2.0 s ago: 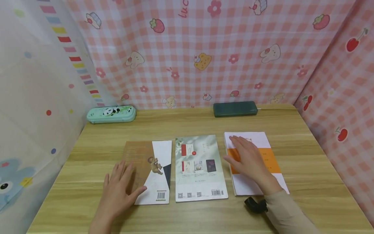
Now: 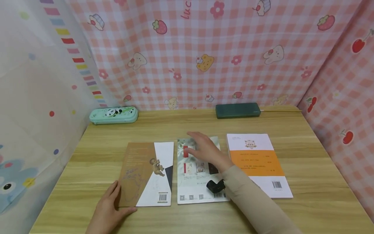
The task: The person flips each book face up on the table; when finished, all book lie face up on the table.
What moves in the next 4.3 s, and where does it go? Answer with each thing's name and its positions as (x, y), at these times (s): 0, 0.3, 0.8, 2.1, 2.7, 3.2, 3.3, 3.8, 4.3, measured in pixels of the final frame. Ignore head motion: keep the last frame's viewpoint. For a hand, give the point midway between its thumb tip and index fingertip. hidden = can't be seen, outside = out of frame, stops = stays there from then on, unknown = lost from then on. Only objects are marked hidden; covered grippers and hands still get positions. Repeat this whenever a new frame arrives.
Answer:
brown and white Da Vinci art book: (147, 173) (147, 173) (147, 173) (146, 171) (141, 157) (131, 151) (131, 151) (134, 153) (136, 161)
left hand: (131, 192) (129, 191) (132, 190) (132, 189) (117, 182) (111, 182) stops
right hand: (185, 140) (181, 140) (176, 142) (170, 141) (165, 132) (162, 120) (161, 118) (160, 122) (158, 132)

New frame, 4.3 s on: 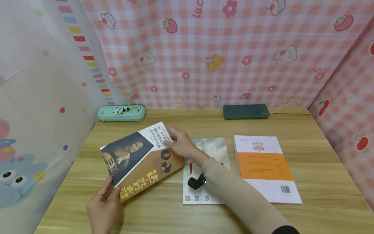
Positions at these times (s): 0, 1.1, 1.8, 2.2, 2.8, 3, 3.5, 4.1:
brown and white Da Vinci art book: (143, 160) (146, 168) (147, 168) (145, 166) (140, 168) (141, 167) (144, 168) (148, 167)
left hand: (118, 179) (123, 164) (126, 155) (125, 157) (114, 168) (114, 171) (121, 176) (129, 188)
right hand: (165, 132) (168, 152) (174, 163) (175, 156) (171, 152) (169, 153) (169, 149) (169, 150)

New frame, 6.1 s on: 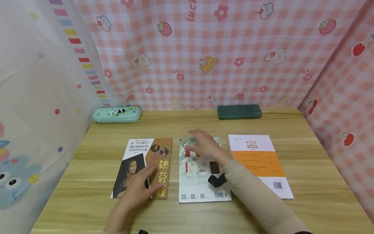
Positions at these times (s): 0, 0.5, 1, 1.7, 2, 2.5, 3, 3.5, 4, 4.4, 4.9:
white magazine with pale green back: (203, 169) (203, 169) (203, 169) (203, 169) (203, 169) (202, 166) (202, 166) (201, 165) (198, 161) (198, 152) (198, 147)
left hand: (161, 172) (174, 174) (182, 179) (186, 180) (188, 183) (186, 181) (185, 181) (187, 184) (184, 180) (177, 172) (171, 166)
right hand: (186, 138) (193, 137) (203, 136) (214, 135) (215, 136) (216, 137) (216, 135) (217, 134) (218, 132) (220, 125) (222, 120)

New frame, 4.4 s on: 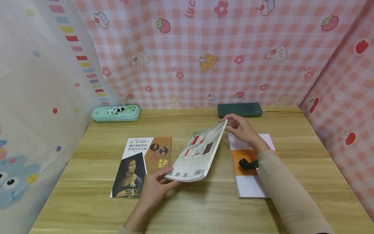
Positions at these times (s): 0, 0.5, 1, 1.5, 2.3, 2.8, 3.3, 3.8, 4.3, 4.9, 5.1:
white magazine with pale green back: (198, 151) (197, 146) (195, 141) (191, 143) (191, 154) (192, 156) (192, 156) (192, 156) (191, 156) (187, 159) (187, 160)
left hand: (177, 172) (171, 165) (170, 164) (166, 164) (174, 182) (169, 172) (163, 159) (160, 149) (163, 148) (160, 164) (161, 166)
right hand: (220, 124) (222, 118) (222, 115) (215, 117) (203, 126) (207, 127) (211, 135) (217, 150) (217, 153) (213, 147) (213, 144)

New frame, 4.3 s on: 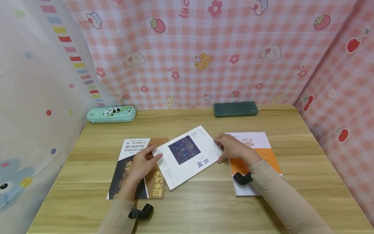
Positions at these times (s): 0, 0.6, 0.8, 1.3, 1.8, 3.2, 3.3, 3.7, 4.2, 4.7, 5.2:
white magazine with pale green back: (188, 156) (183, 159) (184, 159) (190, 159) (195, 159) stops
left hand: (159, 149) (157, 165) (158, 167) (168, 172) (176, 176) (179, 170) (180, 169) (192, 168) (203, 170) (217, 174) (230, 180)
right hand: (214, 153) (209, 146) (209, 144) (207, 137) (206, 135) (208, 133) (210, 131) (220, 127) (229, 128) (236, 130) (247, 133)

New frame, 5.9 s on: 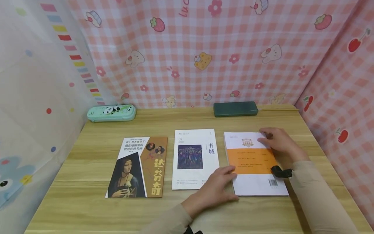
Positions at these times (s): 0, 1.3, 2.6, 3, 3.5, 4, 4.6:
thick white book with orange band: (254, 162) (252, 157) (250, 140) (244, 143) (239, 147) (238, 151) (239, 151)
left hand: (235, 184) (229, 176) (227, 164) (222, 163) (217, 162) (212, 153) (210, 142)
right hand: (253, 135) (263, 133) (270, 112) (259, 115) (247, 122) (250, 132) (262, 144)

